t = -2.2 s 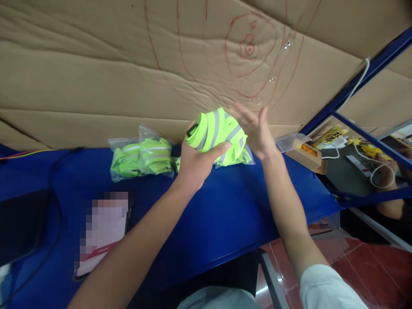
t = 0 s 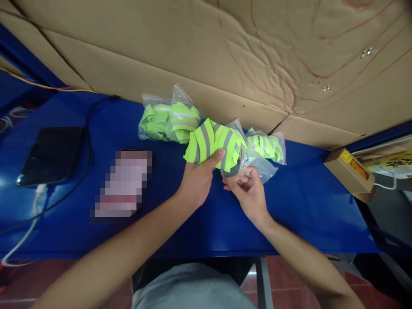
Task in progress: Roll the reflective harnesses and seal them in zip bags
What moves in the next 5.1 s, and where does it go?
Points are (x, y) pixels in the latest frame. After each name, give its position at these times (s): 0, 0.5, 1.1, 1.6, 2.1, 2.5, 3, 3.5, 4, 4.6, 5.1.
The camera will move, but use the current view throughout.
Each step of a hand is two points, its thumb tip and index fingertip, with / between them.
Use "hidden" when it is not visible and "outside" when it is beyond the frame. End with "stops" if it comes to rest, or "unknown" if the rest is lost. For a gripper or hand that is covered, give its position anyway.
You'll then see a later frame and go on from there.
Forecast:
neon reflective harness: (214, 144) (233, 160) (250, 196) (244, 182) (245, 186) (240, 187) (230, 177) (248, 181) (242, 185) (251, 187) (253, 184)
clear zip bag: (256, 168) (252, 182) (246, 155) (252, 151) (243, 155) (247, 150) (225, 131) (242, 128) (254, 135) (243, 139) (236, 143)
left hand: (230, 152)/(218, 135) (239, 170)/(233, 148) (242, 185)/(255, 189) (237, 173)/(245, 173) (242, 186)/(253, 190) (240, 159)/(242, 156) (235, 156)/(232, 152) (244, 163)/(243, 152) (251, 174)/(253, 164) (254, 186)/(256, 174) (256, 175)/(254, 166)
right hand: (229, 177)/(242, 177) (257, 169)/(261, 160) (267, 168)/(261, 162) (263, 168)/(259, 168) (252, 169)/(261, 168) (250, 173)/(262, 170) (246, 168)/(240, 159) (253, 176)/(252, 168) (245, 185)/(244, 178) (251, 185)/(252, 180) (255, 167)/(255, 168)

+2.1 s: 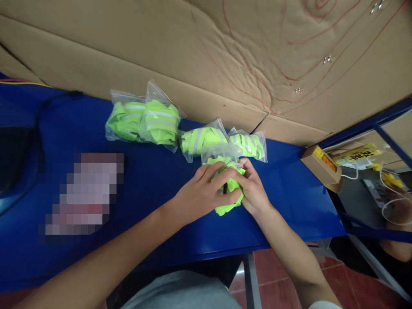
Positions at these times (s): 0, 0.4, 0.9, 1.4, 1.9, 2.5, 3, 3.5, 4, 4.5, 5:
neon reflective harness: (227, 185) (221, 186) (210, 177) (227, 180) (222, 184) (231, 186) (234, 182) (224, 173) (231, 166) (215, 167) (221, 166)
clear zip bag: (222, 154) (226, 148) (205, 130) (220, 126) (232, 133) (221, 138) (215, 141) (197, 134) (197, 140) (194, 134) (201, 140)
left hand: (224, 186)/(234, 188) (218, 158)/(223, 155) (214, 155)/(212, 152) (222, 161)/(222, 151) (229, 173)/(232, 163) (233, 184)/(236, 172) (235, 173)/(235, 165) (220, 158)/(220, 155) (221, 159)/(226, 153) (230, 174)/(233, 157) (238, 185)/(241, 166)
right hand: (232, 168)/(242, 166) (231, 172)/(243, 168) (227, 167)/(222, 159) (233, 175)/(233, 166) (226, 184)/(225, 178) (232, 184)/(232, 178) (236, 165)/(237, 166) (212, 198)/(218, 165) (223, 176)/(230, 162) (234, 183)/(234, 169) (238, 173)/(245, 149)

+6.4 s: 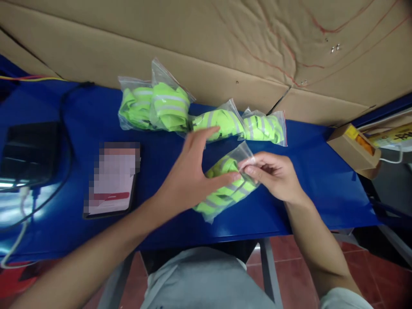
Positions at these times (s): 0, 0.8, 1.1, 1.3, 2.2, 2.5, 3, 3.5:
neon reflective harness: (224, 185) (219, 195) (217, 201) (216, 209) (223, 196) (218, 195) (213, 202) (213, 208)
clear zip bag: (224, 183) (219, 192) (218, 195) (218, 203) (222, 193) (218, 190) (213, 200) (213, 206)
left hand: (244, 177)/(237, 154) (216, 155)/(219, 166) (221, 160)/(220, 162) (224, 170)/(226, 169) (212, 153)/(218, 159) (208, 151)/(212, 158) (217, 160)/(216, 165) (223, 167)/(220, 174)
right hand: (246, 167)/(241, 164) (241, 161)/(243, 171) (238, 177)/(243, 174) (248, 178)/(250, 185) (247, 166)/(247, 168) (247, 167)/(252, 171) (239, 168)/(243, 173) (232, 173)/(235, 176)

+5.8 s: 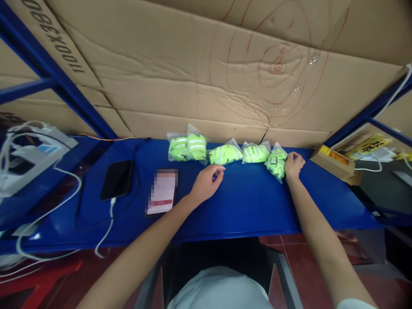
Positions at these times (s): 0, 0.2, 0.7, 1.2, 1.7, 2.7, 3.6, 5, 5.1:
neon reflective harness: hidden (277, 163) (286, 163) (294, 164) stops
clear zip bag: hidden (277, 163) (287, 164) (296, 164) stops
neon reflective harness: (225, 154) (225, 154) (230, 153) (226, 161) (220, 164) (219, 166) (222, 165) (232, 149) (237, 152)
clear zip bag: (225, 154) (225, 154) (231, 152) (229, 161) (223, 164) (221, 168) (224, 166) (243, 126) (278, 103)
left hand: (222, 173)/(226, 171) (219, 172)/(222, 166) (226, 162)/(226, 145) (217, 169)/(225, 158) (236, 175)/(231, 172) (232, 175)/(230, 175) (216, 163)/(215, 163) (214, 159)/(210, 150) (212, 157)/(210, 145)

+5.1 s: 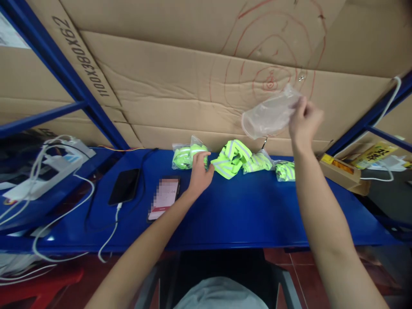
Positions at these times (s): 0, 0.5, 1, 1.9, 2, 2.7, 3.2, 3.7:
clear zip bag: (270, 114) (295, 148) (264, 166) stops
neon reflective harness: (199, 152) (202, 154) (228, 170) (222, 180) (221, 182) (213, 178) (218, 172) (217, 165)
clear zip bag: (198, 149) (201, 152) (229, 170) (224, 181) (222, 183) (214, 179) (218, 171) (213, 163)
left hand: (212, 165)/(210, 153) (209, 153)/(204, 138) (220, 180)/(228, 166) (231, 184)/(226, 183) (230, 184)/(226, 184) (222, 181)/(222, 181) (208, 161)/(204, 165) (194, 152)/(200, 156)
right hand: (292, 98)/(279, 110) (322, 141)/(319, 131) (243, 166)/(237, 161) (230, 180)/(231, 184) (229, 181)/(231, 185) (229, 184)/(234, 186) (235, 171)/(227, 177) (237, 164)/(238, 168)

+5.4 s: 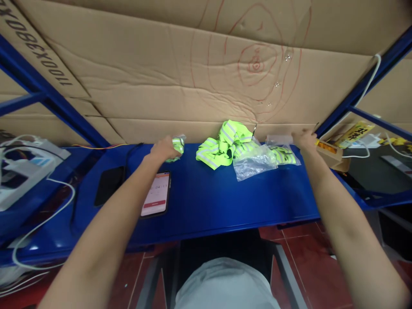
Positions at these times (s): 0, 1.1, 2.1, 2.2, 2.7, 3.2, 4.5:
reflective harness in zip bag: (175, 149) (209, 166) (205, 167) (206, 167) (209, 164) (210, 170) (216, 166)
left hand: (182, 140)/(175, 142) (198, 171)/(206, 163) (211, 166)/(208, 172) (210, 165)/(207, 170) (200, 155)/(199, 160) (207, 181)/(208, 157) (210, 175)/(217, 152)
right hand: (291, 121)/(294, 117) (215, 162)/(217, 167) (212, 167)/(217, 170) (214, 168)/(218, 171) (217, 166)/(222, 167) (209, 171)/(215, 178) (213, 169)/(214, 165)

